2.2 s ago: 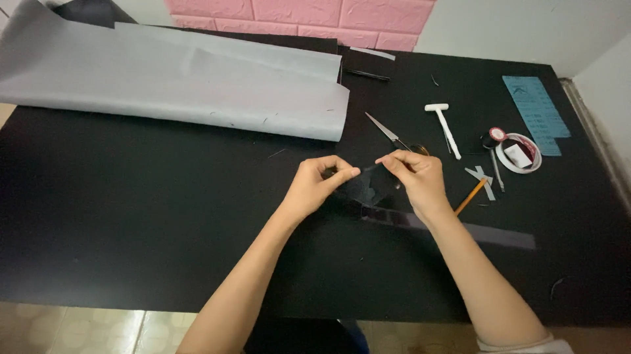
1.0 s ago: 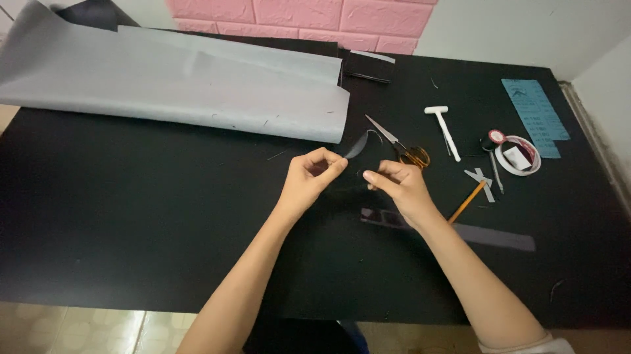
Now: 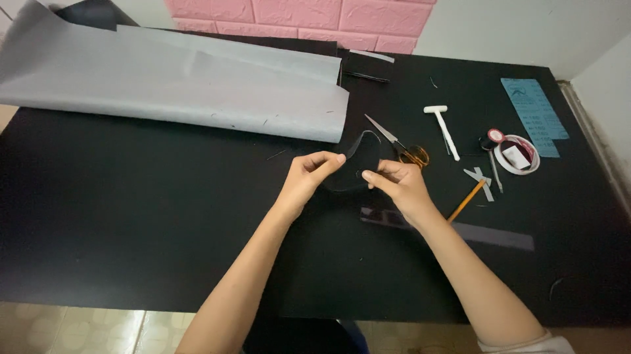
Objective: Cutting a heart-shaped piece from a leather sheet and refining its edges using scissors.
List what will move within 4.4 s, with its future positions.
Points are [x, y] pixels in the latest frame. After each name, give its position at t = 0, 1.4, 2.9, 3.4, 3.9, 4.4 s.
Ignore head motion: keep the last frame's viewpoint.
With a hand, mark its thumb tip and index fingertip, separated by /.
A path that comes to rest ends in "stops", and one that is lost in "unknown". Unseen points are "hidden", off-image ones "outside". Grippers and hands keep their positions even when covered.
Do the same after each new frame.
small black leather piece: [355, 165] [365, 181] [365, 166] [364, 160] [371, 164] [376, 159]
left hand: [344, 156]/[348, 162] [360, 172]/[363, 167] [351, 164]/[348, 153] [350, 163]/[348, 151] [357, 166]/[354, 154] [366, 171]/[366, 182]
right hand: [365, 174]/[365, 177] [378, 162]/[375, 160] [377, 161]/[379, 145] [371, 165]/[370, 162] [372, 165]/[373, 156] [380, 161]/[381, 151]

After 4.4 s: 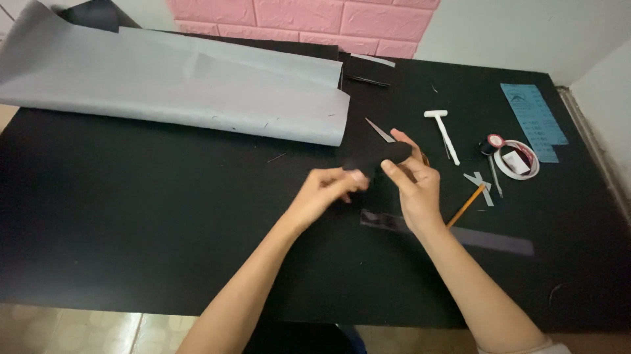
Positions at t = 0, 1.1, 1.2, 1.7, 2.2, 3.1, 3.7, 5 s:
small black leather piece: [377, 162] [213, 154] [219, 158] [219, 161] [227, 164] stops
left hand: [367, 175]/[367, 185] [199, 150]/[201, 160] [207, 151]/[209, 162] [201, 150]/[206, 187] [213, 137]/[217, 192] [331, 193]/[324, 184] [342, 173]/[345, 180] [326, 198]/[323, 202]
right hand: [381, 165]/[382, 155] [264, 160]/[266, 158] [266, 163]/[270, 163] [283, 155]/[284, 155] [336, 176]/[332, 170] [354, 169]/[354, 174] [370, 152]/[363, 161] [326, 200]/[332, 201]

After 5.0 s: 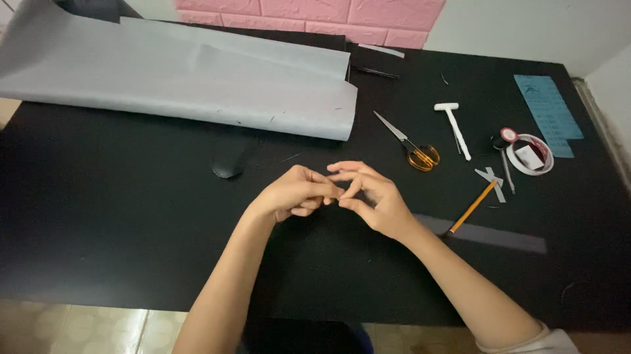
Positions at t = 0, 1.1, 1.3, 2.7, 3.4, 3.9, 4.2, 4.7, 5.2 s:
sewing needle with black thread: [290, 157] hidden hidden hidden [303, 164] [321, 177] [322, 178] hidden hidden
left hand: [336, 196]/[333, 200] [353, 177]/[356, 170] [353, 179]/[356, 172] [355, 177]/[355, 169] [356, 175]/[359, 171] [359, 175]/[358, 169] [358, 178]/[354, 171] [356, 184]/[355, 174] [357, 182]/[356, 160]
right hand: [336, 198]/[343, 200] [359, 170]/[367, 164] [357, 168]/[358, 167] [362, 168]/[352, 171] [362, 169]/[356, 170] [359, 172]/[358, 169] [359, 172]/[357, 169] [363, 177]/[360, 171] [373, 169]/[370, 164]

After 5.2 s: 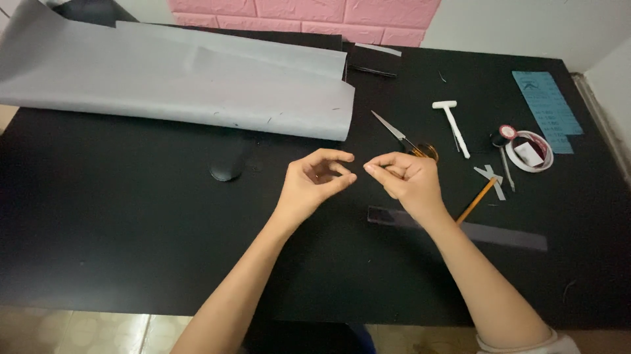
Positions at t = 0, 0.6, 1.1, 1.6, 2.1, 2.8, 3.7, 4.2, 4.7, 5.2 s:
orange-handled scissors: [407, 144] [407, 144] [407, 144] [407, 144] [407, 144] [407, 145] [361, 185] [364, 183] stops
left hand: [354, 183]/[353, 161] [355, 176]/[356, 168] [345, 167]/[347, 167] [345, 161]/[350, 159] [350, 169]/[355, 167] [325, 153]/[325, 154] [309, 143]/[311, 143] stops
right hand: [370, 169]/[367, 164] [368, 169]/[365, 166] [371, 167]/[367, 164] [381, 160]/[379, 160] [358, 181]/[354, 182] [422, 158]/[424, 154] [354, 202]/[370, 208] [363, 202]/[379, 208] stops

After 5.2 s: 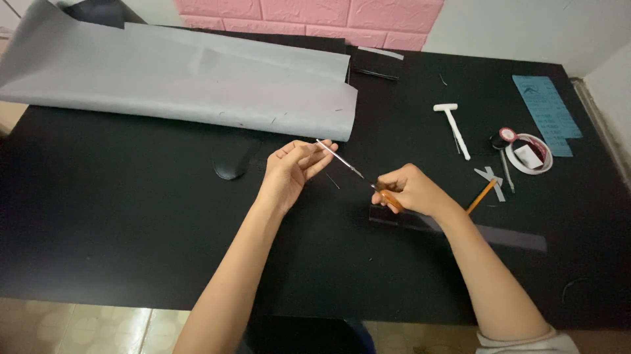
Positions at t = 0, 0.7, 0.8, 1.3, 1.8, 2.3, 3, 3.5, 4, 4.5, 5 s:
orange-handled scissors: [369, 182] [418, 130] [411, 137] [409, 148] [407, 154] stops
sewing needle with black thread: [332, 181] [334, 184] [334, 184] [334, 184] [331, 181] [326, 182] [373, 127] [413, 113] [434, 104] [441, 103] [458, 101]
left hand: [316, 145]/[317, 148] [330, 162]/[332, 159] [339, 181]/[340, 178] [247, 182]/[246, 154] [215, 162]/[215, 144] [231, 170]/[235, 156] [369, 193]/[368, 205] [368, 215]/[363, 217] [386, 233]/[384, 234] [391, 252]/[391, 250] [389, 251]/[388, 252]
right hand: [370, 201]/[378, 207] [417, 141]/[428, 138] [414, 143]/[426, 140] [410, 145]/[419, 143] [338, 188]/[341, 188] [337, 188]/[341, 195] [369, 137]/[364, 129] [410, 118]/[403, 115] [429, 111]/[423, 108] [439, 110]/[433, 107] [453, 107]/[448, 103]

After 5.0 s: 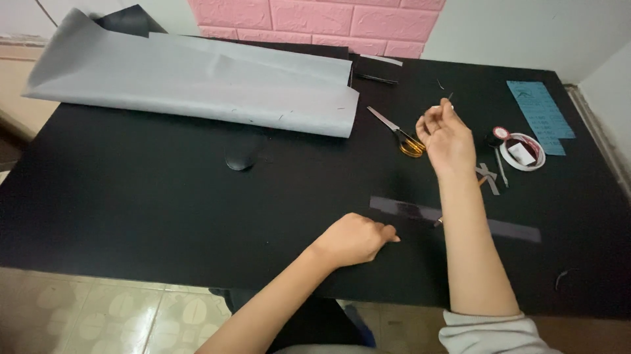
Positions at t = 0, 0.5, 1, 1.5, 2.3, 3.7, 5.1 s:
small black leather piece: [244, 154] [244, 154] [244, 154] [237, 160] [357, 140] [356, 103] [333, 108]
sewing needle with black thread: [450, 96] [423, 99] [414, 103] [400, 109] hidden hidden hidden
left hand: [386, 236]/[386, 239] [347, 146]/[353, 139] [386, 152]/[385, 151] [242, 174]/[237, 154] [340, 156]/[337, 143] [364, 150]/[360, 155] [353, 151]/[355, 154]
right hand: [446, 104]/[442, 101] [419, 110]/[416, 107] [409, 112]/[406, 117] [398, 118]/[395, 117] [400, 133]/[393, 127] [378, 152]/[378, 148] [369, 154]/[361, 156]

